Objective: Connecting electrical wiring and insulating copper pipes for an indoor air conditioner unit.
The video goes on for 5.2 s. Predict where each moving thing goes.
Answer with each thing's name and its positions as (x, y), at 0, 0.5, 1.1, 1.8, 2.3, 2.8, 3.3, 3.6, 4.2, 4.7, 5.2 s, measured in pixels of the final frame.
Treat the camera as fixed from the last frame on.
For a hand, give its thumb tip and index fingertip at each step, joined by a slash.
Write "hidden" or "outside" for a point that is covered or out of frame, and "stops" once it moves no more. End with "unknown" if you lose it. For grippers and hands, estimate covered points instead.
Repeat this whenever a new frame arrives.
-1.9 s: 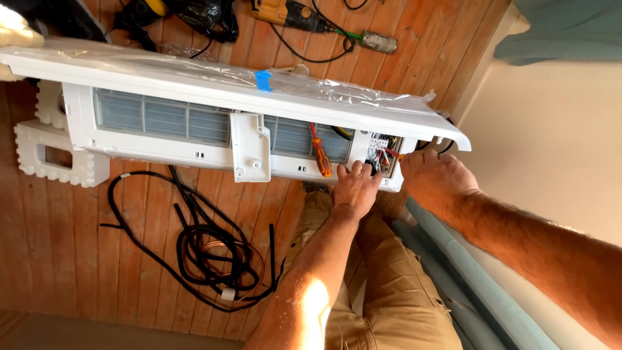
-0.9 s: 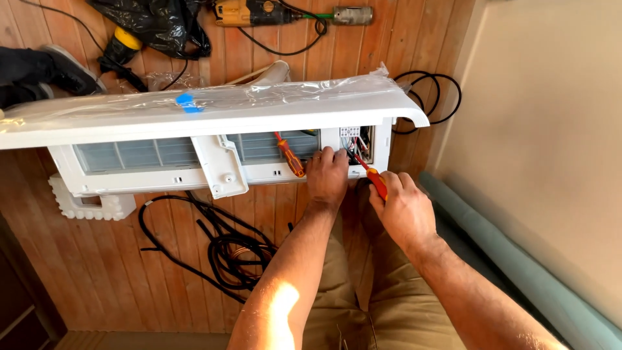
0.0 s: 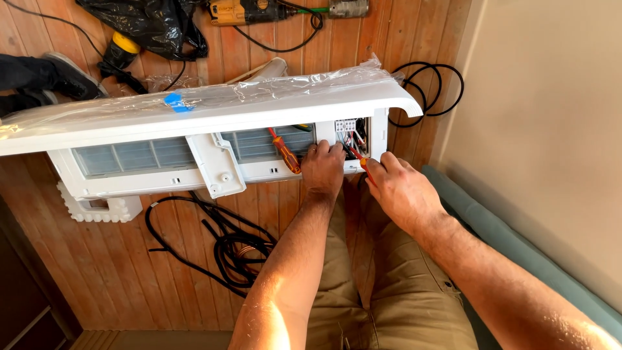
large red and yellow screwdriver: (365, 164) (367, 164) (354, 160) (409, 152) (411, 155) (384, 185) (339, 238) (364, 252) (368, 234) (348, 152) (371, 173)
white plastic terminal cover: (217, 165) (217, 165) (217, 165) (217, 165) (217, 165) (210, 154) (313, 214) (340, 235) (347, 228) (341, 154) (349, 159)
left hand: (341, 151)/(337, 151) (339, 152)/(335, 151) (333, 149)/(330, 151) (336, 166)/(341, 147) (332, 163)/(338, 145) (240, 168)/(189, 158) (329, 243)/(295, 209) (327, 238)/(315, 229) (325, 216)/(321, 214) (313, 245)/(312, 245) (308, 249)/(305, 248)
right hand: (370, 184)/(373, 167) (366, 167)/(383, 176) (367, 181)/(365, 169) (412, 155)/(424, 152) (415, 157)/(424, 154) (384, 182)/(381, 176) (332, 226)/(314, 194) (367, 236)/(338, 217) (361, 227)/(344, 207) (320, 161)/(355, 136) (342, 187)/(387, 143)

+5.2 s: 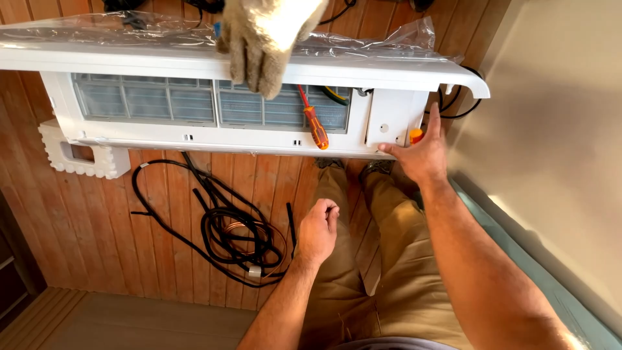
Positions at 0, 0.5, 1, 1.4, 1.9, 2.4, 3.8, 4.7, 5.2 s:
large red and yellow screwdriver: (415, 136) (420, 141) (422, 143) (420, 149) (427, 148) (427, 149) (462, 157) (465, 146) (470, 145)
white plastic terminal cover: (394, 119) (399, 126) (402, 130) (403, 136) (408, 134) (407, 130) (445, 91) (446, 83) (443, 95)
white indoor air conditioner unit: (238, 89) (238, 89) (264, 102) (263, 102) (267, 94) stops
left hand: (336, 209)/(333, 208) (358, 178)/(358, 169) (237, 137)/(238, 136) (237, 143)/(237, 138) (239, 131)/(240, 126) (239, 127)/(241, 123) (384, 134)/(386, 133) (396, 127)/(403, 98) (390, 137)/(394, 131)
right hand: (381, 148)/(438, 105) (384, 148)/(424, 124) (388, 151)/(435, 121) (382, 156)/(447, 122) (393, 153)/(440, 130) (393, 149)/(441, 130) (468, 111)/(466, 118) (469, 99)/(465, 105) (453, 119)/(458, 118)

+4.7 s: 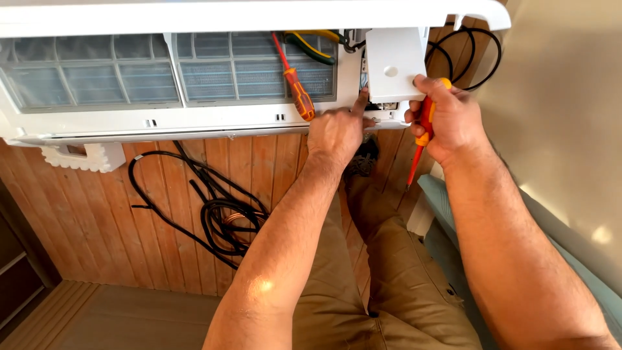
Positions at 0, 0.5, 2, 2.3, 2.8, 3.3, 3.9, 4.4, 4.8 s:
large red and yellow screwdriver: (425, 131) (430, 130) (453, 141) (456, 161) (441, 154) (443, 152) (429, 115) (381, 99) (377, 109)
white plastic terminal cover: (396, 65) (400, 78) (347, 73) stops
left hand: (358, 120)/(361, 89) (352, 131)/(356, 124) (353, 157)/(359, 151) (344, 158)/(348, 151) (342, 153)/(348, 146) (343, 146)/(349, 140) (357, 111)/(357, 111) (347, 105)/(349, 93) (363, 146)/(365, 111)
right hand: (422, 80)/(420, 87) (407, 104)/(416, 102) (463, 123)/(488, 106) (458, 156)/(521, 139) (446, 149)/(497, 142) (443, 152)/(504, 140) (421, 115)/(476, 99) (373, 104)/(398, 85) (374, 115)/(382, 96)

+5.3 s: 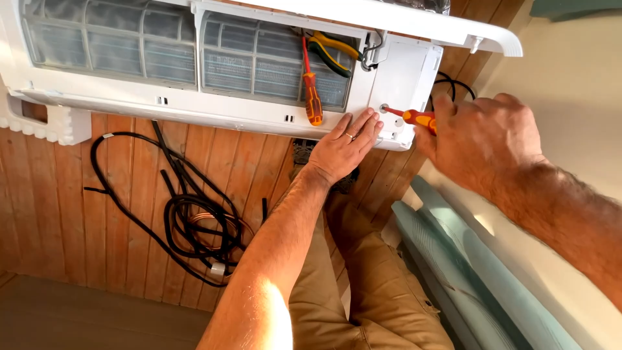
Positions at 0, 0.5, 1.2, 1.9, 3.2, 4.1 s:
large red and yellow screwdriver: (417, 118) (407, 116) (405, 111) (408, 115) (412, 124) (408, 136)
left hand: (362, 143)/(379, 122) (361, 141)/(378, 119) (364, 142)/(382, 118) (365, 141)/(383, 119) (367, 150)/(386, 128) (365, 155)/(384, 134)
right hand: (423, 134)/(462, 128) (418, 139)/(443, 121) (412, 128)/(453, 113) (422, 135)/(455, 115) (413, 134)/(453, 131) (437, 139)/(463, 132)

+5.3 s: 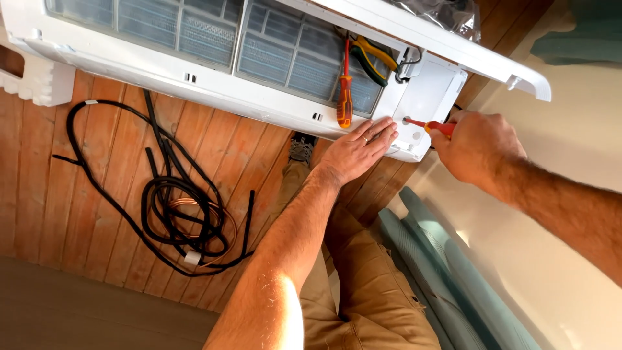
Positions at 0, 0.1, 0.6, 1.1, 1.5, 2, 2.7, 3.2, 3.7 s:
large red and yellow screwdriver: (434, 127) (434, 129) (429, 128) (418, 145) (434, 216) (449, 199) (533, 75) (498, 144) (437, 124)
small red and orange screwdriver: (345, 90) (345, 90) (345, 90) (345, 90) (341, 99) (336, 109) (76, 38) (143, 111) (154, 129)
yellow and green pliers: (369, 57) (369, 57) (369, 57) (369, 57) (369, 57) (345, 54) hidden hidden hidden
white indoor air conditioner unit: (253, 51) (253, 51) (253, 51) (253, 51) (253, 51) (253, 51) (260, 58) (279, 67) (273, 83)
left hand: (371, 150)/(391, 132) (371, 151)/(390, 131) (368, 146)/(387, 126) (364, 142)/(374, 125) (343, 121)/(348, 63) (337, 136)/(325, 102) (116, 57)/outside (160, 112)/(130, 79) (182, 123)/(118, 106)
right hand: (434, 134)/(449, 132) (434, 135)/(452, 142) (432, 137)/(436, 128) (423, 155)/(430, 150) (437, 230)/(443, 221) (448, 215)/(459, 207) (483, 84)/(496, 78) (483, 134)/(479, 132) (400, 135)/(433, 135)

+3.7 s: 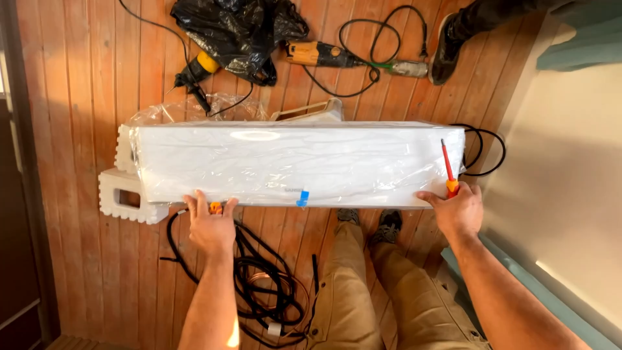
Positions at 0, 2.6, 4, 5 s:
large red and yellow screwdriver: (452, 183) outside outside (102, 112)
small red and orange screwdriver: (216, 208) outside outside outside
white indoor air conditioner unit: (299, 165) (308, 111) stops
left hand: (236, 199)/(195, 191) outside outside unknown
right hand: (417, 195)/(452, 192) outside outside (91, 155)/(122, 145)

